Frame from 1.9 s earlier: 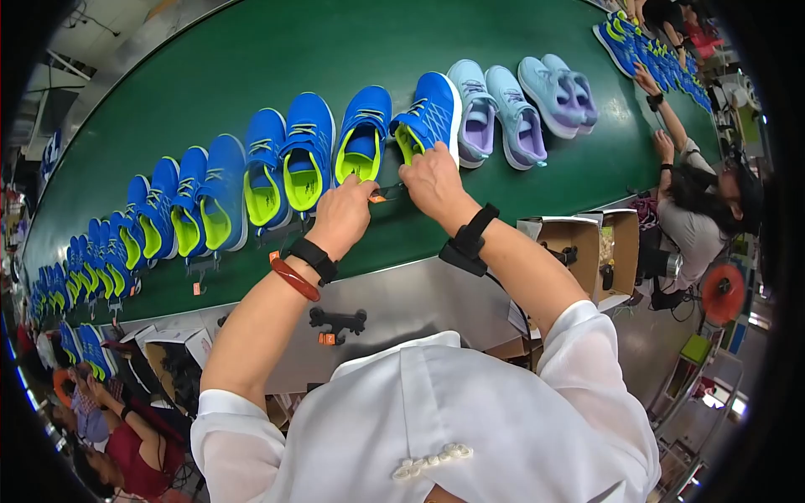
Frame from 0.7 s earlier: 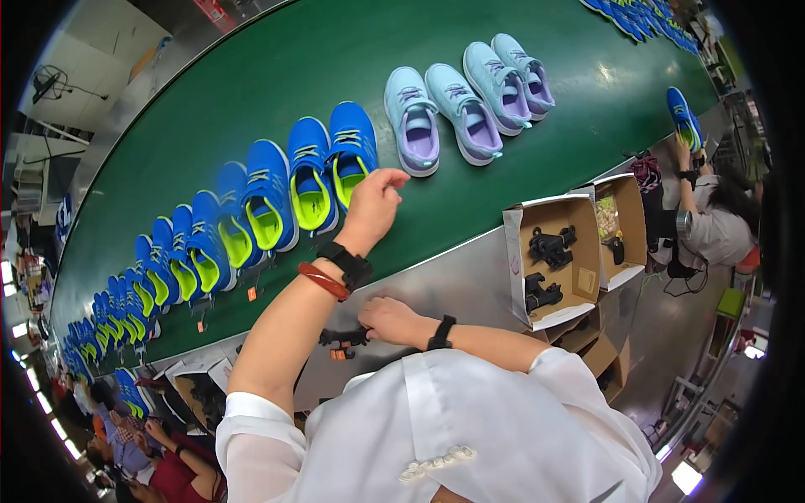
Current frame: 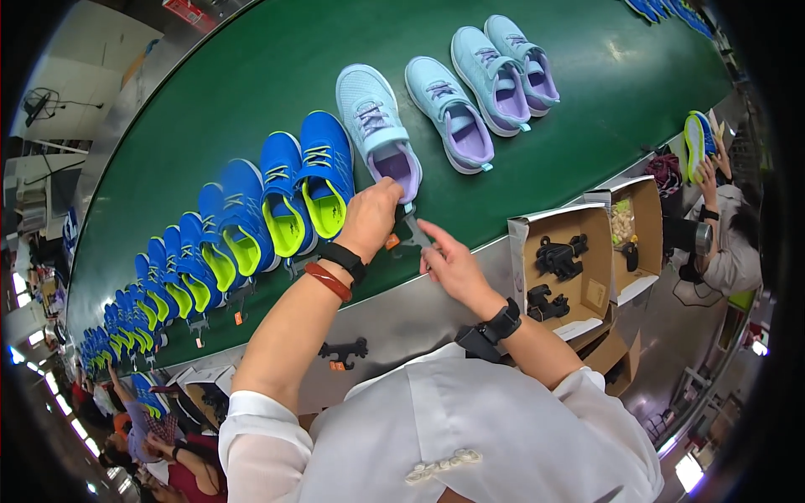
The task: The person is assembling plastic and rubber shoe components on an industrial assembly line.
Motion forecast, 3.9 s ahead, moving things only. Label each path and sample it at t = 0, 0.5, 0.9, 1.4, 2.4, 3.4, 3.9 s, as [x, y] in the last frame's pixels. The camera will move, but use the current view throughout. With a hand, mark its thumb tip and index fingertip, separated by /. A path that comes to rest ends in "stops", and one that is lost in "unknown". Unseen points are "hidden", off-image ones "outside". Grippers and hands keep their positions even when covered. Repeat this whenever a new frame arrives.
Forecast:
light blue sneaker with lilac lining: [377, 131] [384, 145] [382, 149] [380, 151] [380, 153] [380, 158] [381, 149]
light blue sneaker with lilac lining: [449, 114] [449, 114] [447, 115] [434, 128] [435, 125] [437, 126] [433, 133]
black shoe hanger with orange tag: [414, 233] [421, 230] [416, 207] [414, 212] [415, 209] [419, 214] [414, 218]
left hand: [391, 199]/[396, 197] [404, 221]/[425, 195] [396, 216]/[407, 202] [398, 214]/[407, 206] [393, 217]/[404, 207] [397, 220]/[405, 210] [382, 235]/[410, 206]
right hand: [426, 249]/[422, 221] [437, 219]/[432, 219] [488, 175]/[480, 159] [454, 201]/[452, 192] [448, 189]/[450, 191] [444, 189]/[444, 189] [456, 230]/[454, 223]

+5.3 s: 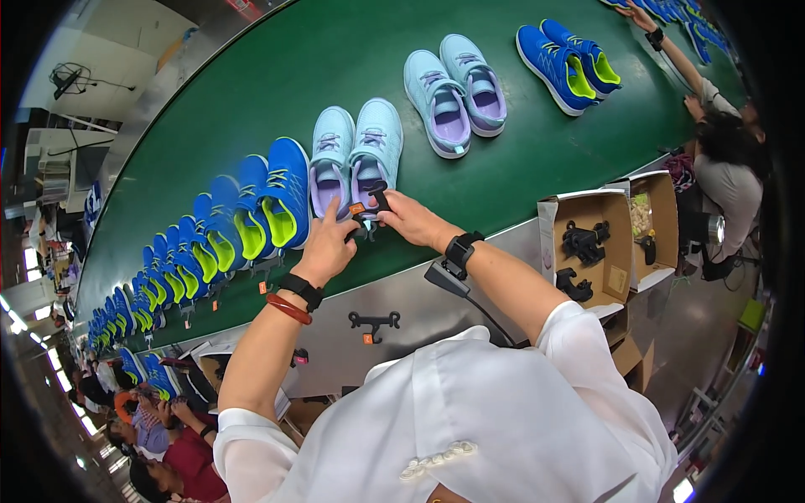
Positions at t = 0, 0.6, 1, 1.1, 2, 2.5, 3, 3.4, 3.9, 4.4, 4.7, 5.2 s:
light blue sneaker with lilac lining: [436, 103] [436, 103] [430, 103] [419, 107] [419, 116] [414, 122] [413, 124] [406, 136] [402, 137] [399, 143] [396, 137] [394, 152]
light blue sneaker with lilac lining: [475, 84] [475, 84] [475, 84] [475, 84] [475, 84] [466, 102] [464, 103] [439, 140] stops
blue sneaker with lime lining: [555, 70] [555, 70] [555, 70] [555, 70] [555, 70] [555, 70] [555, 70] [555, 70] [530, 84] [511, 106] [484, 131] [478, 142]
blue sneaker with lime lining: [585, 55] [585, 55] [585, 55] [585, 55] [585, 55] [585, 55] [585, 55] [585, 55] [566, 71] [548, 98] [519, 114] [514, 134]
black shoe hanger with orange tag: [374, 206] [480, 168] [459, 175] [455, 176] [463, 182] [454, 165] [455, 163] [446, 197] [433, 205] stops
black shoe hanger with orange tag: [374, 322] [374, 322] [374, 322] [374, 322] [374, 322] [374, 322] [374, 322] [374, 322] [374, 322] [374, 322] [374, 322] [417, 305]
left hand: [349, 244]/[354, 227] [415, 165]/[424, 141] [432, 156]/[437, 150] [430, 163]/[435, 157] [434, 190]/[452, 167] [428, 182]/[441, 170] [432, 180]/[440, 173] [420, 207]/[429, 196] [414, 209]/[419, 200] [410, 213]/[417, 203] [415, 211]/[423, 181] [365, 236]/[372, 219]
right hand: [380, 217]/[376, 204] [479, 174]/[474, 178] [455, 186]/[448, 193] [452, 194]/[445, 201] [467, 166]/[467, 169] [478, 159]/[478, 146] [472, 163]/[470, 161] [486, 152]/[475, 135] [551, 114]/[558, 101] [527, 129]/[529, 116] [511, 157]/[512, 141] [430, 298]/[427, 294]

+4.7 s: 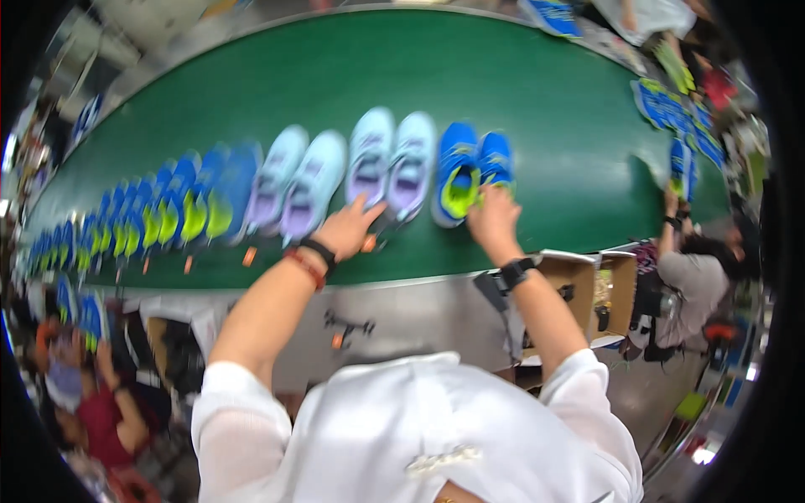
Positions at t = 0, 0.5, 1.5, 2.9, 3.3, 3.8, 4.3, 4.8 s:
light blue sneaker with lilac lining: [370, 157] [357, 175] stops
blue sneaker with lime lining: [457, 174] [447, 182] [445, 175] [422, 184] [420, 183] [401, 179] stops
blue sneaker with lime lining: [497, 167] [486, 186] [486, 186] [471, 186] [467, 184] [448, 190] stops
black shoe hanger with orange tag: [350, 326] [337, 332] [457, 243] [440, 236] [437, 240] [407, 236] stops
left hand: [365, 235]/[382, 208] [308, 244]/[320, 229] [424, 219]/[431, 212] [413, 239]/[425, 234] [417, 240]/[430, 234] [399, 293]/[417, 278] [539, 408]/[542, 407] [541, 455]/[542, 453]
right hand: [476, 208]/[482, 193] [358, 326]/[356, 321] [442, 260]/[443, 246] [463, 242]/[471, 231] [460, 230]/[460, 229] [518, 195]/[514, 192] [625, 144]/[617, 148] [643, 97]/[633, 93]

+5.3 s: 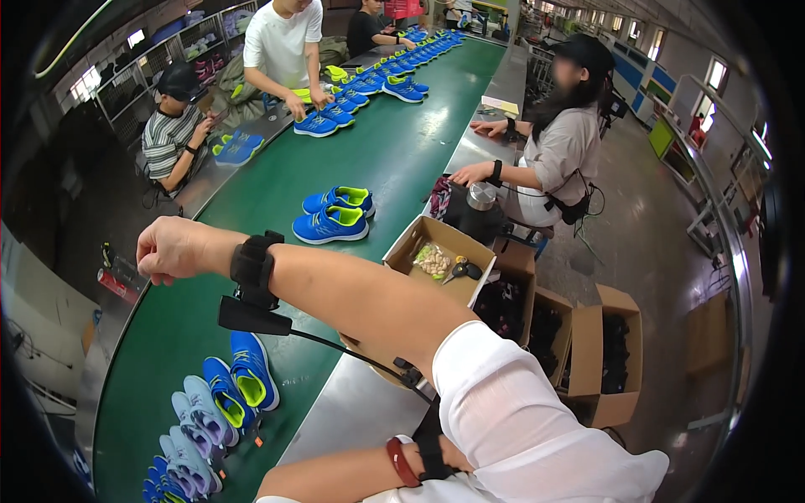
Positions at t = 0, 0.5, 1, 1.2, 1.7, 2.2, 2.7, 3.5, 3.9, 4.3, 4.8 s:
left hand: [493, 467]/[513, 453] [483, 476]/[506, 461] [513, 445]/[532, 423] [514, 444]/[527, 422] [476, 406]/[480, 419] [338, 385]/[356, 374] [327, 417]/[343, 398] [362, 429]/[376, 410] [295, 425]/[297, 415] [270, 432]/[269, 424] [304, 423]/[303, 418]
right hand: [148, 270]/[150, 275] [146, 278]/[148, 283] [163, 282]/[165, 286] [179, 288]/[183, 294] [259, 257]/[256, 262] [264, 320]/[266, 324] [256, 369]/[256, 365] [278, 411]/[274, 411] [313, 423]/[308, 424] [349, 496]/[330, 476] [344, 488]/[341, 476]

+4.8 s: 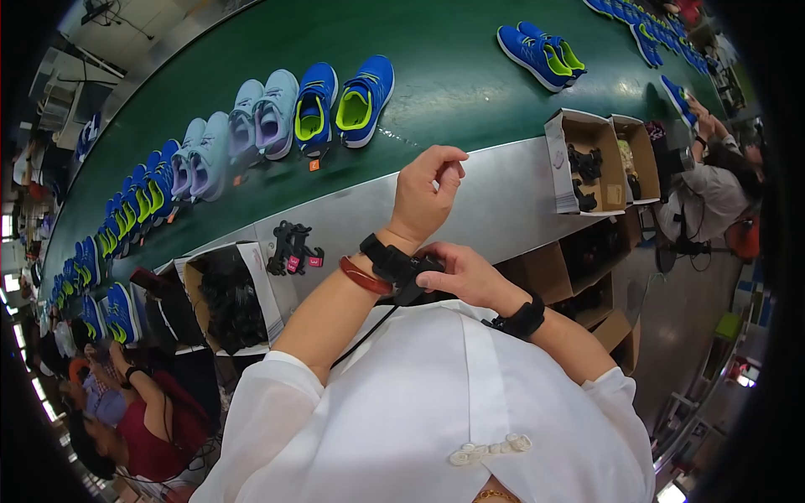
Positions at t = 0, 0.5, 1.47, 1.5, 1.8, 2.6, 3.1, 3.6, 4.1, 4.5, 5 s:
left hand: [455, 167]/[463, 160] [504, 161]/[514, 153] [488, 263]/[491, 264] [489, 264]/[492, 265] [506, 256]/[517, 255] [496, 252]/[506, 255] [552, 270]/[551, 269] [629, 304]/[617, 328] [631, 305]/[620, 324] [604, 316]/[608, 312] [501, 253]/[533, 236]
right hand: [417, 279]/[412, 262] [452, 272]/[439, 253] [541, 311]/[539, 313] [544, 309]/[542, 309] [543, 313]/[543, 312] [539, 329]/[534, 328] [590, 299]/[585, 295] [667, 255]/[665, 252] [675, 252]/[674, 249] [722, 316]/[724, 303] [522, 334]/[525, 332]

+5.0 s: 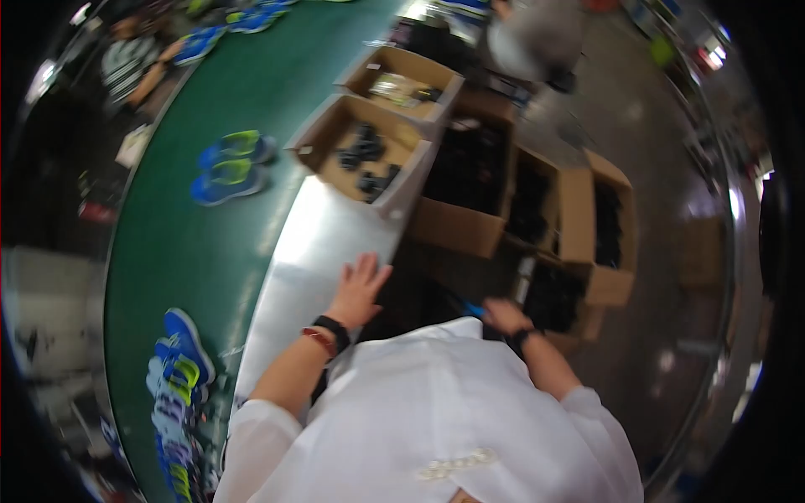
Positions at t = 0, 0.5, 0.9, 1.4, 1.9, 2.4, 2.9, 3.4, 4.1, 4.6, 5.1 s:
right hand: [487, 319]/[490, 313] [483, 326]/[484, 323] [476, 293]/[476, 292] [517, 165]/[508, 166] [524, 142]/[517, 141] [506, 157]/[500, 158] [498, 181]/[492, 181] [499, 187]/[494, 188] [525, 225]/[522, 227] [510, 229]/[515, 230] [503, 221]/[518, 209]

